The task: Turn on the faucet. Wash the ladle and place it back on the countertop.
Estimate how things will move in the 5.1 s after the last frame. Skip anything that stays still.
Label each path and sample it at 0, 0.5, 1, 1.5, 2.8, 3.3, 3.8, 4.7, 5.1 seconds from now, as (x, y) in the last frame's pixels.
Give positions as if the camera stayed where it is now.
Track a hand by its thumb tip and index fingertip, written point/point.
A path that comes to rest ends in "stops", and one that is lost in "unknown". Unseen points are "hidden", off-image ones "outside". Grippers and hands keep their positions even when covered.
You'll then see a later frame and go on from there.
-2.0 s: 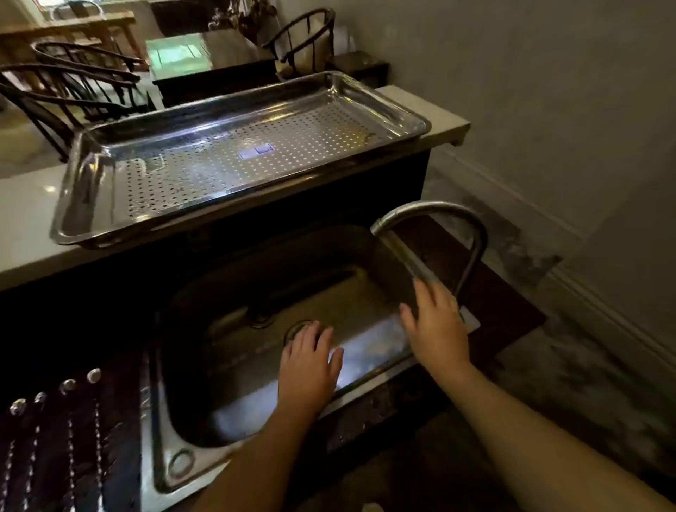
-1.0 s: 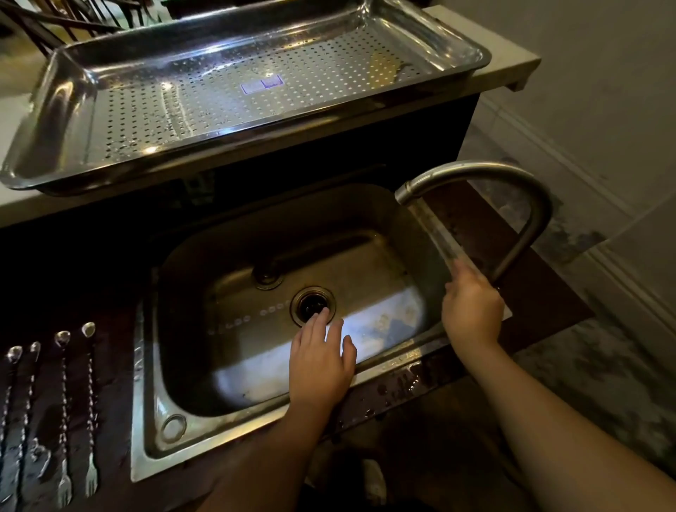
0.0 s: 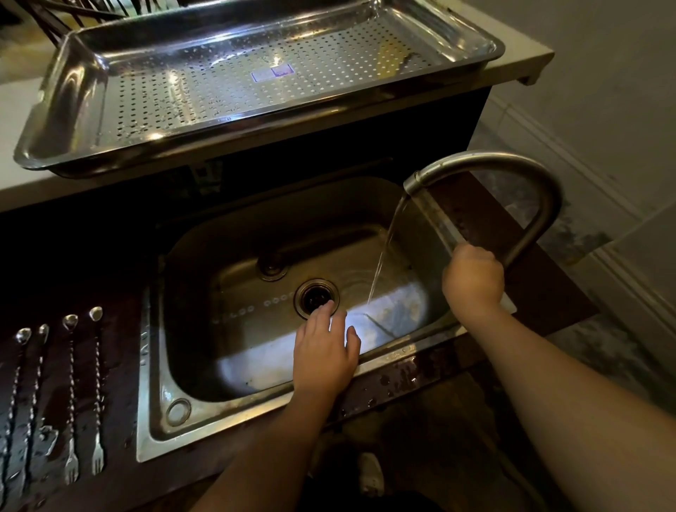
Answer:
twisted steel bar spoon with fork end: (98, 389) (98, 389) (98, 389) (98, 389) (101, 387) (112, 373) (255, 326) (291, 302) (297, 293)
left hand: (349, 331)/(341, 313) (348, 329)/(340, 313) (235, 342)/(236, 334) (81, 414)/(70, 421) (91, 396)/(98, 395) (109, 378)/(104, 380) (229, 350)/(232, 351) (310, 301)/(323, 304) (306, 290)/(308, 284)
right hand: (458, 263)/(460, 264) (446, 262)/(458, 249) (293, 320)/(298, 318) (100, 343)/(111, 359) (97, 355)/(93, 357) (115, 334)/(115, 336) (267, 309)/(265, 313) (327, 283)/(323, 286) (339, 281)/(333, 283)

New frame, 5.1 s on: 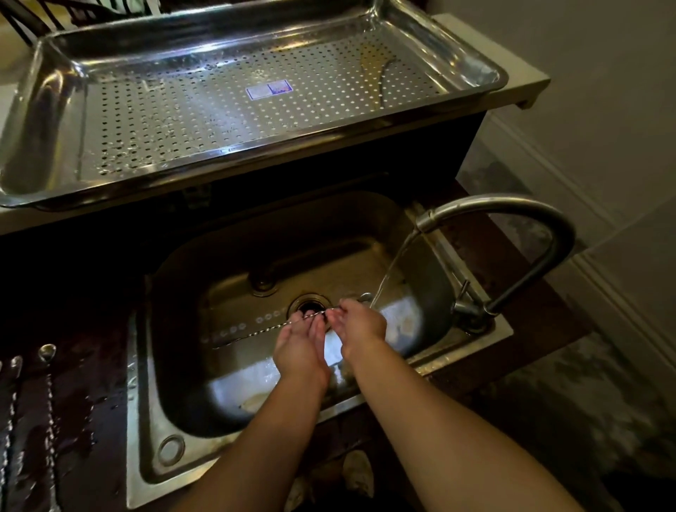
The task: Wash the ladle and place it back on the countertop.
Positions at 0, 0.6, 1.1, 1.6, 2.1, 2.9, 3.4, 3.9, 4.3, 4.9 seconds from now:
twisted steel bar spoon with fork end: (295, 320) (302, 315) (297, 316) (301, 320) (319, 314) (383, 287) (415, 280) (437, 281) (425, 283) (325, 312)
left hand: (305, 317)/(306, 309) (313, 309)/(319, 308) (307, 311)/(312, 311) (311, 313)/(318, 315) (323, 310)/(327, 311) (356, 292)/(362, 294) (390, 286)/(397, 291) (371, 276)/(397, 285) (379, 287)/(386, 295) (304, 324)/(309, 321)
right hand: (337, 305)/(332, 309) (349, 301)/(344, 305) (366, 296)/(361, 304) (350, 305)/(349, 313) (351, 303)/(348, 312) (396, 278)/(388, 283) (405, 278)/(396, 285) (428, 278)/(419, 283) (410, 283)/(400, 281) (314, 318)/(308, 326)

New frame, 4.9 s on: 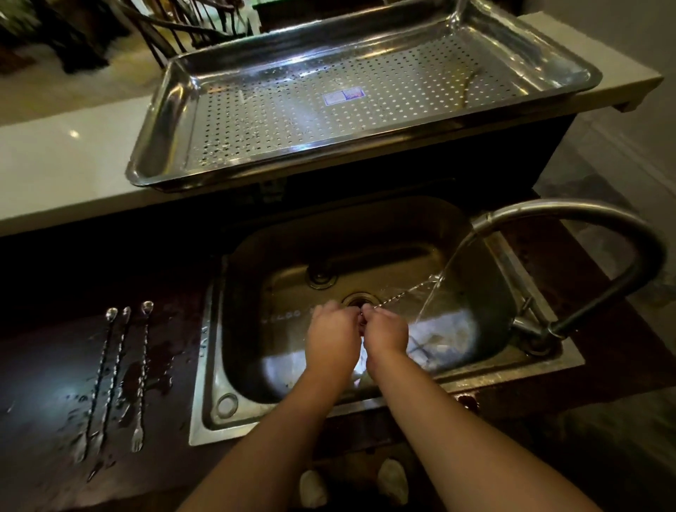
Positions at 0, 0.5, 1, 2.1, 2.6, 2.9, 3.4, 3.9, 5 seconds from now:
twisted steel bar spoon with fork end: (375, 307) (286, 322) (181, 355) stops
twisted steel bar spoon with fork end: (143, 375) (143, 375) (143, 375) (143, 375) (140, 377) (139, 375) (182, 340) (301, 329) (352, 307)
left hand: (353, 314)/(359, 313) (264, 341)/(276, 337) (160, 377)/(171, 378) (134, 382)/(135, 378) (134, 383)/(140, 387) (133, 385)/(139, 387) (165, 360)/(170, 359) (274, 339)/(281, 332) (344, 300)/(353, 306)
right hand: (364, 311)/(357, 318) (286, 309)/(281, 322) (175, 336)/(173, 349) (130, 350)/(132, 362) (136, 355)/(131, 362) (136, 353)/(133, 359) (187, 327)/(178, 338) (331, 301)/(322, 307) (394, 302)/(388, 304)

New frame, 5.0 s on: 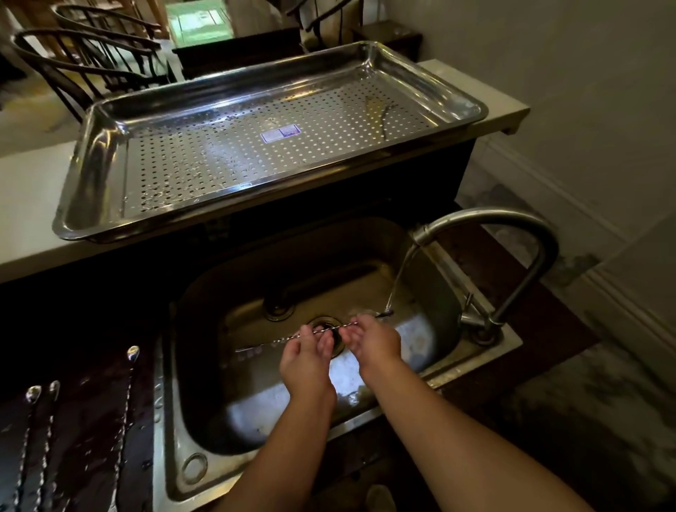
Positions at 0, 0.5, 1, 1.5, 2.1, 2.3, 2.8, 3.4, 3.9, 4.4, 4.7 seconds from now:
twisted steel bar spoon with fork end: (315, 333) (320, 329) (321, 332) (329, 328) (377, 304) (398, 299) (438, 283) (437, 288) (330, 319) (155, 375) (89, 427)
left hand: (306, 327)/(316, 331) (310, 324)/(320, 329) (312, 327)/(320, 328) (324, 322)/(332, 324) (370, 303)/(376, 302) (394, 298)/(402, 299) (416, 290)/(419, 291) (359, 300)/(389, 305) (294, 342)/(302, 348) (132, 396)/(138, 388) (65, 451)/(83, 442)
right hand: (354, 321)/(348, 323) (369, 315)/(362, 323) (390, 308)/(373, 322) (368, 311)/(362, 319) (401, 297)/(395, 303) (412, 292)/(409, 291) (444, 280)/(443, 271) (436, 286)/(441, 277) (331, 320)/(330, 312) (170, 363)/(161, 365) (104, 406)/(83, 415)

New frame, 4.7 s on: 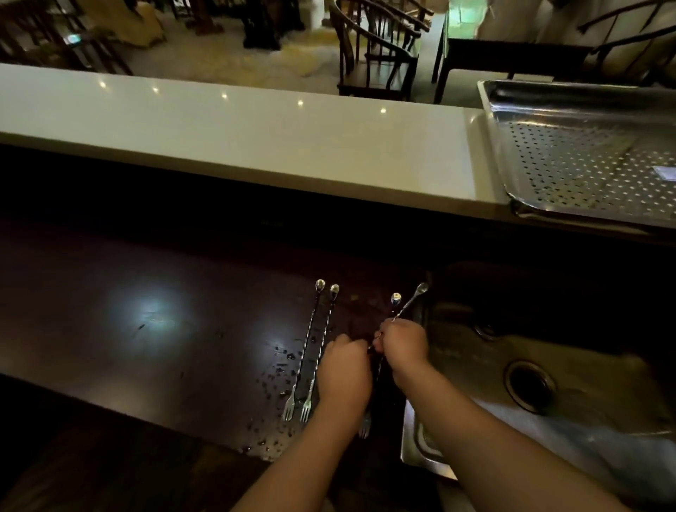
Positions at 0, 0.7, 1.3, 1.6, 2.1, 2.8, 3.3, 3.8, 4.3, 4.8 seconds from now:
twisted steel bar spoon with fork end: (375, 342) (349, 354) (352, 347) stops
twisted steel bar spoon with fork end: (320, 353) (320, 353) (320, 353) (319, 351) (331, 349) (521, 403) (605, 411) (617, 408) (629, 401) (627, 403)
left hand: (359, 350)/(364, 350) (337, 362)/(340, 365) (311, 366)/(315, 344) (305, 368)/(312, 356) (321, 361)/(328, 360) (497, 405)/(497, 405) (607, 421)/(595, 411) (637, 410)/(621, 410) (630, 399)/(637, 407) (633, 403)/(622, 403)
right hand: (386, 332)/(378, 332) (354, 322)/(357, 317) (318, 330)/(327, 338) (320, 332)/(326, 339) (332, 329)/(338, 338) (559, 371)/(547, 378) (644, 404)/(639, 408) (671, 419)/(653, 417) (672, 411)/(667, 414) outside

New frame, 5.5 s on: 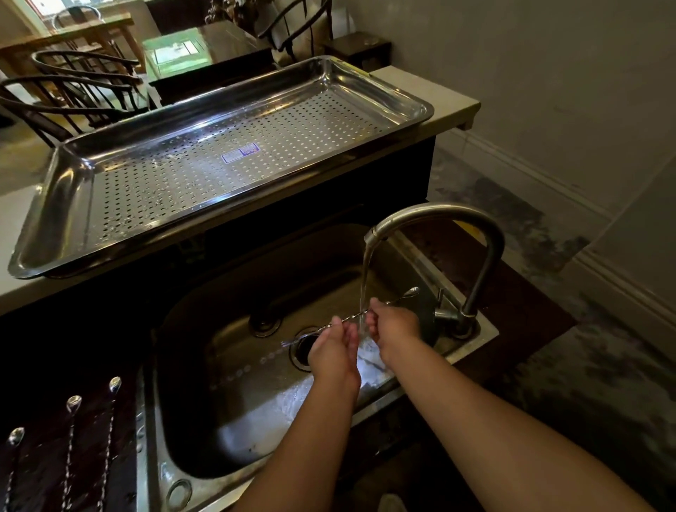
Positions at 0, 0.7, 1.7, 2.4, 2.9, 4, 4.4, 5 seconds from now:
twisted steel bar spoon with fork end: (351, 319) (409, 293) (316, 333) (126, 426) outside outside stops
left hand: (342, 321)/(347, 323) (370, 301)/(372, 304) (284, 343)/(296, 354) (106, 453)/(119, 444) outside outside outside outside
right hand: (371, 302)/(367, 315) (413, 285)/(407, 294) (313, 329)/(306, 342) (122, 415)/(128, 435) (11, 509)/outside outside outside outside

